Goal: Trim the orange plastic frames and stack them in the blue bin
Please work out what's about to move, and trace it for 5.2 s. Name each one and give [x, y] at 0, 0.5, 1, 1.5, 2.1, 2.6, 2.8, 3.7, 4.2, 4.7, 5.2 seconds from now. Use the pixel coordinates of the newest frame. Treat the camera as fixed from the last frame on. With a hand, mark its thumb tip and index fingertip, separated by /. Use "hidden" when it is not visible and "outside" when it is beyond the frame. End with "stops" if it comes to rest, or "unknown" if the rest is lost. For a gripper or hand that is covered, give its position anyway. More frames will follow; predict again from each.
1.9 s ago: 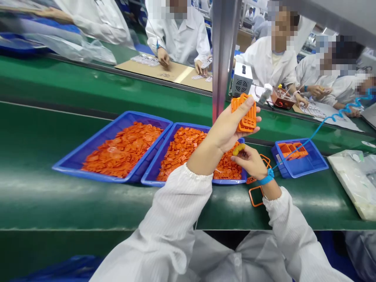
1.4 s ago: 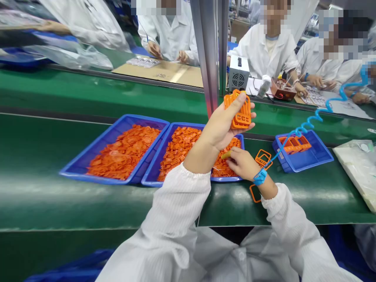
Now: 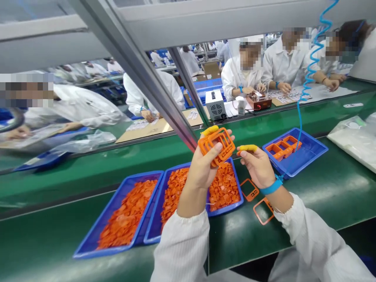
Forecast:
bunch of orange plastic frames: [217, 146] [227, 146] [226, 148] [225, 148] [234, 146] [199, 143] [181, 142] [214, 147] [225, 149] [230, 149] [226, 149]
left hand: [224, 143]/[218, 130] [239, 149]/[230, 135] [239, 152]/[230, 138] [234, 148]/[225, 135] [242, 151]/[238, 131] [201, 143]/[200, 130] [185, 141]/[185, 126] [219, 145]/[218, 135] [231, 149]/[225, 134] [235, 152]/[232, 137] [231, 149]/[226, 134]
right hand: [239, 152]/[241, 149] [242, 150]/[244, 149] [239, 154]/[240, 146] [239, 156]/[239, 147] [241, 150]/[241, 149] [227, 166]/[227, 150] [223, 175]/[219, 175] [233, 157]/[235, 153] [233, 158]/[237, 154] [232, 160]/[234, 154] [233, 158]/[233, 153]

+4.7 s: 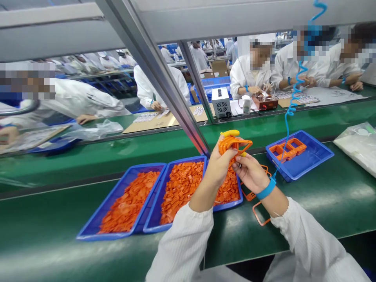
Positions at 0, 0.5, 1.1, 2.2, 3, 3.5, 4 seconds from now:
bunch of orange plastic frames: [234, 147] [229, 147] [230, 148] [234, 146] [235, 145] [217, 140] [203, 137]
left hand: [238, 150]/[236, 135] [234, 147]/[231, 132] [236, 148]/[232, 132] [236, 144]/[238, 134] [243, 147]/[245, 143] [220, 130]/[223, 134] [190, 123]/[206, 125]
right hand: [234, 158]/[236, 153] [236, 156]/[236, 151] [237, 155]/[239, 149] [244, 151]/[246, 143] [238, 150]/[238, 146] [237, 153]/[237, 153] [227, 174]/[224, 177]

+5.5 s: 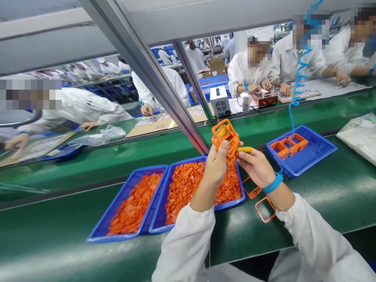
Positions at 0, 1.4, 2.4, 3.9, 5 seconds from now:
bunch of orange plastic frames: [226, 139] [226, 141] [228, 146] [235, 143] [196, 133]
left hand: [225, 140]/[233, 135] [225, 139]/[234, 135] [233, 145]/[230, 131] [243, 146]/[239, 128] [185, 121]/[197, 119]
right hand: [239, 154]/[239, 150] [237, 158]/[238, 151] [241, 148]/[238, 148] [242, 146]/[242, 144] [228, 181]/[227, 180]

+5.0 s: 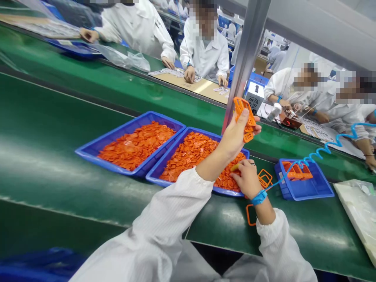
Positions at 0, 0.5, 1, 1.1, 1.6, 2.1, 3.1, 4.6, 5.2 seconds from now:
bunch of orange plastic frames: [245, 119] [247, 121] [247, 122] [247, 122] [246, 121] [246, 121] [261, 142] [262, 146] [263, 146]
left hand: [248, 105]/[251, 108] [248, 106]/[254, 109] [250, 109]/[252, 108] [250, 109]/[252, 108] [249, 107]/[252, 108] [250, 107]/[252, 108] [270, 134]/[267, 140] [272, 140]/[269, 149] [274, 139]/[269, 147]
right hand: [231, 174]/[231, 172] [232, 173]/[230, 174] [231, 176]/[231, 176] [231, 176]/[231, 177] [232, 177]/[232, 178] [229, 175]/[229, 175] [256, 160]/[256, 157] [255, 161]/[257, 161] [258, 160]/[259, 154]

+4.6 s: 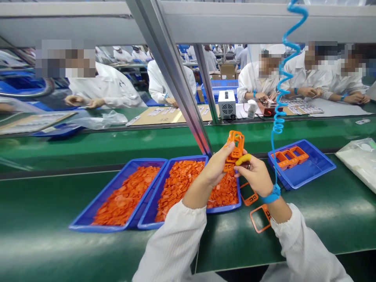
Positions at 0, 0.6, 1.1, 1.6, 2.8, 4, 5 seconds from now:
bunch of orange plastic frames: [234, 150] [235, 149] [236, 149] [260, 209] [266, 209] [240, 232] [238, 232]
right hand: [233, 168]/[237, 166] [234, 166]/[238, 158] [234, 167]/[236, 162] [267, 208]/[257, 203] [272, 216]/[270, 200] [244, 231]/[245, 222] [246, 232]/[240, 234]

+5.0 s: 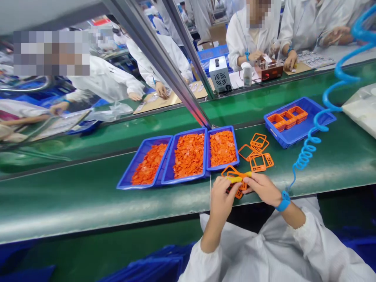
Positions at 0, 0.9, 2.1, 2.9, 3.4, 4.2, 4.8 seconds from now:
bunch of orange plastic frames: [236, 181] [236, 182] [235, 179] [233, 181] [233, 189] [239, 187] [259, 189]
single orange plastic frame: hidden hidden hidden hidden [243, 186] [292, 165] [293, 167]
left hand: [239, 182]/[242, 183] [241, 182]/[241, 186] [241, 184]/[242, 189] [241, 184]/[241, 189] [226, 186]/[220, 170] [231, 180]/[233, 174] [243, 181]/[247, 172]
right hand: [241, 179]/[239, 183] [242, 184]/[242, 189] [244, 187]/[241, 191] [243, 187]/[236, 188] [245, 185]/[243, 187] [299, 163]/[304, 160] [262, 185]/[259, 183]

